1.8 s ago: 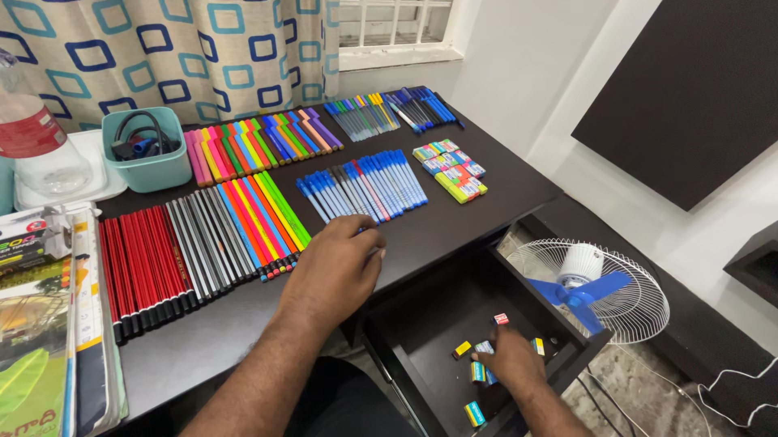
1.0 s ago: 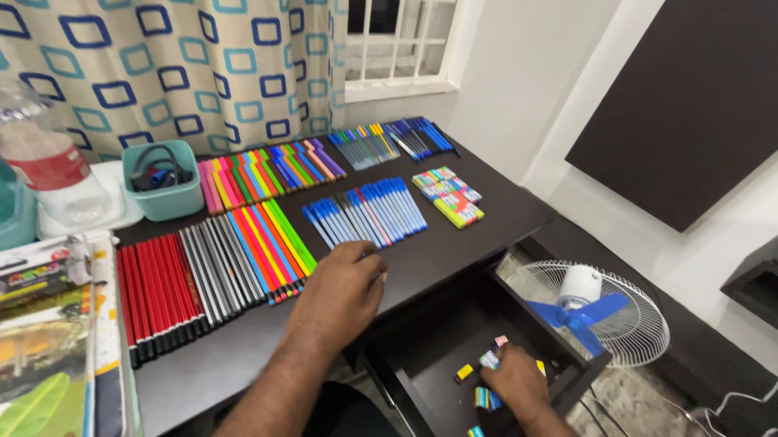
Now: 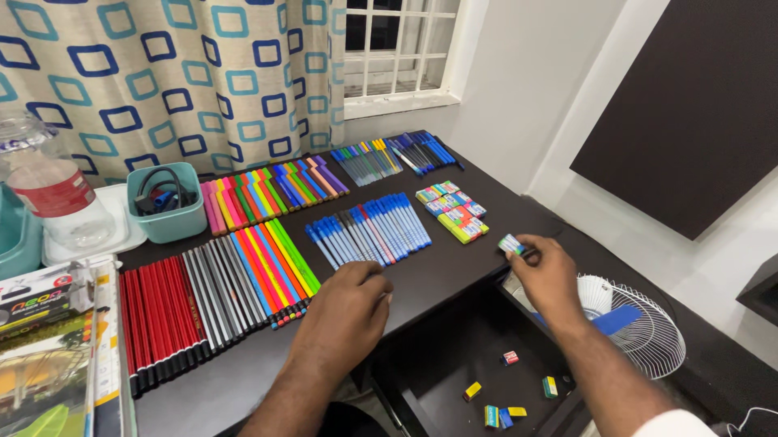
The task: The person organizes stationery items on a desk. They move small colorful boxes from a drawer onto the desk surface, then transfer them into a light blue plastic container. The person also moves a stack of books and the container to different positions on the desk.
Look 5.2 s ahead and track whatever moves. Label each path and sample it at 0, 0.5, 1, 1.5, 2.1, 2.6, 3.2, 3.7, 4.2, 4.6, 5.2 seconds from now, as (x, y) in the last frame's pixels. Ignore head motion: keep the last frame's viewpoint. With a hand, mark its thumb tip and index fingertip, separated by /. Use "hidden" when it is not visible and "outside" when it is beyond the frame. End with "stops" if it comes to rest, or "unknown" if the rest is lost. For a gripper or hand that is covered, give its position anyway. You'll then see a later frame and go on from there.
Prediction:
white and blue eraser box: (511, 245) (493, 224) stops
blue eraser box: (504, 418) (504, 418) (504, 418) (504, 418) (504, 418) (504, 418) (504, 418) (504, 407) (519, 370) (520, 368) (529, 332)
right hand: (509, 254)/(519, 239) (493, 233)/(501, 221) (498, 232)/(503, 218) (501, 228)/(510, 213) (501, 229)/(503, 218) (511, 240)/(510, 227) (513, 409)/(509, 381) (505, 416)/(502, 393) (517, 376)/(526, 376) (509, 375)/(527, 358) (507, 370)/(507, 356)

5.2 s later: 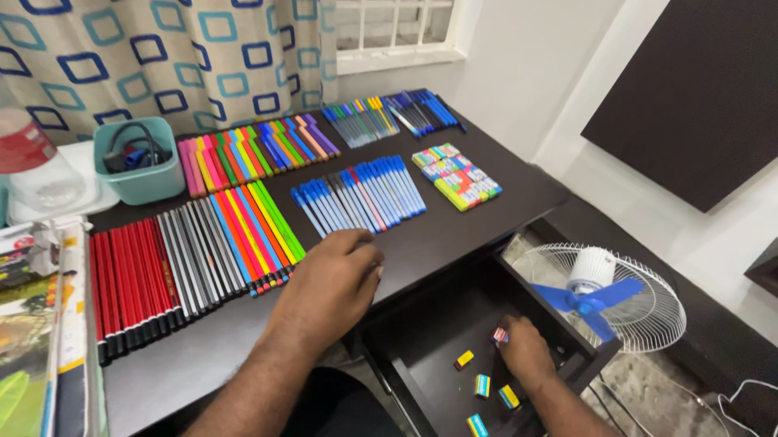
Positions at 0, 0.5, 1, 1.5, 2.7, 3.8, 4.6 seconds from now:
red and white eraser box: (500, 335) (531, 253) (472, 224) (467, 219) stops
blue eraser box: (526, 303) (542, 257) (509, 235) (478, 213) stops
yellow and teal eraser box: (483, 385) (483, 385) (483, 385) (483, 385) (483, 385) (470, 357) (473, 361)
right hand: (501, 339)/(502, 325) (533, 268)/(534, 239) (483, 234)/(464, 212) (467, 229)/(493, 203) (498, 268)/(513, 256) (467, 361)/(479, 344) (471, 366)/(478, 348)

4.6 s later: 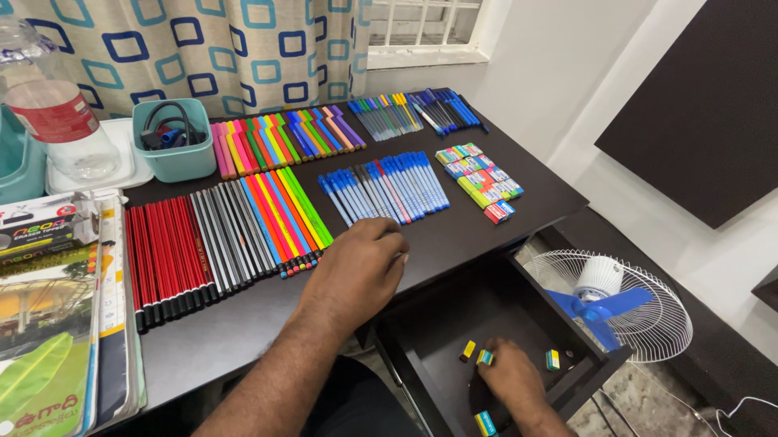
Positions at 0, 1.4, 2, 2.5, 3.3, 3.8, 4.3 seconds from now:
yellow and teal eraser box: (468, 350) (466, 349) (467, 354) (468, 353) (566, 268) (531, 215) (528, 209)
yellow and teal eraser box: (485, 358) hidden (477, 360) (477, 356) (575, 272) (542, 215) (539, 206)
right hand: (481, 363)/(489, 346) (470, 363)/(474, 335) (470, 373)/(474, 343) (466, 362)/(478, 336) (571, 287)/(574, 262) (536, 229)/(526, 206) (536, 220)/(538, 202)

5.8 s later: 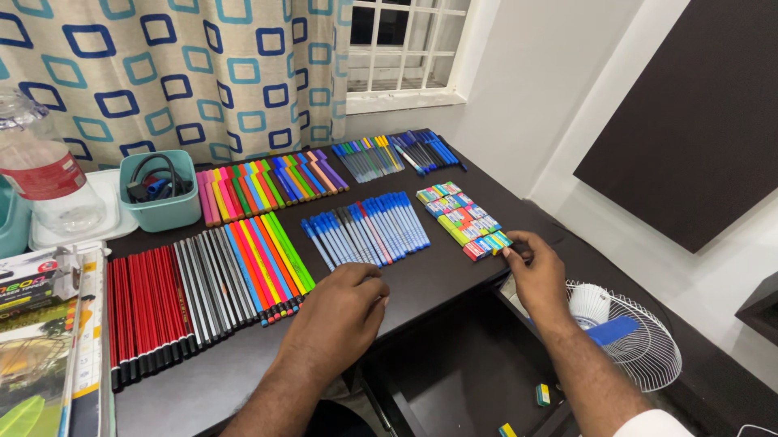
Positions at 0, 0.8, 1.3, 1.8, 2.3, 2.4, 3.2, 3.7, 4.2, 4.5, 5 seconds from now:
yellow and teal eraser box: outside outside outside outside outside outside (520, 309) (522, 232) (510, 235) stops
yellow and teal eraser box: (507, 431) (507, 431) (507, 431) outside hidden hidden hidden (532, 235) (525, 239) (522, 236) (518, 232)
right hand: (505, 250)/(509, 235) (521, 258)/(527, 237) (512, 411)/(517, 401) outside outside outside (512, 318)/(528, 306) (512, 239)/(530, 228) (520, 248)/(526, 234) (520, 247)/(522, 233) (519, 242)/(522, 227)

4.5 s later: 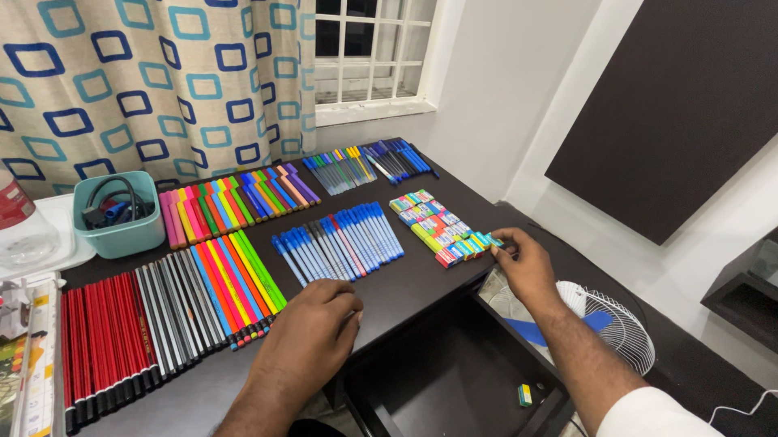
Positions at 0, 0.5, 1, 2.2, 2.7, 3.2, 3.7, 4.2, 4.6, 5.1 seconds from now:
right hand: (494, 251)/(496, 237) (493, 246)/(495, 231) (490, 245)/(490, 232) (487, 254)/(504, 227) (488, 257)/(503, 230) (486, 258)/(499, 232) (486, 223)/(486, 206) (479, 227)/(480, 211) (515, 245)/(534, 223) (532, 377)/(532, 363)

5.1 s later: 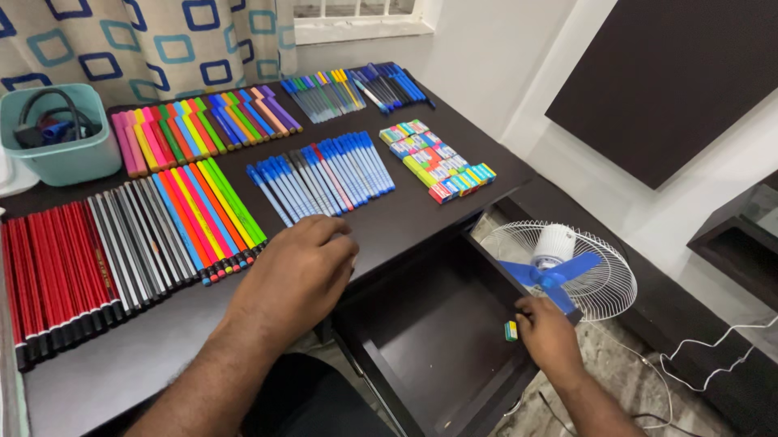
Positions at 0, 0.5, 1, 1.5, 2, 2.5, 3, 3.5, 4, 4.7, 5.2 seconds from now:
yellow and teal eraser box: (511, 330) (508, 336) (512, 331) (515, 301) (519, 283) (519, 196) (456, 196) stops
left hand: (350, 262)/(349, 253) (353, 265)/(359, 239) (351, 289)/(380, 241) (376, 256)/(397, 220) (388, 240)/(386, 196) (380, 235)/(374, 197) (381, 231)/(371, 199) (379, 233)/(372, 201) (374, 232)/(371, 211) (375, 229)/(376, 208) (376, 232)/(376, 214)
right hand: (519, 317)/(520, 304) (505, 342)/(506, 325) (507, 324)/(508, 312) (512, 312)/(515, 297) (519, 299)/(527, 291) (527, 212)/(532, 202) (460, 223)/(462, 208) (461, 220)/(461, 206) (460, 220)/(461, 206) (501, 288)/(506, 264) (454, 354)/(457, 343)

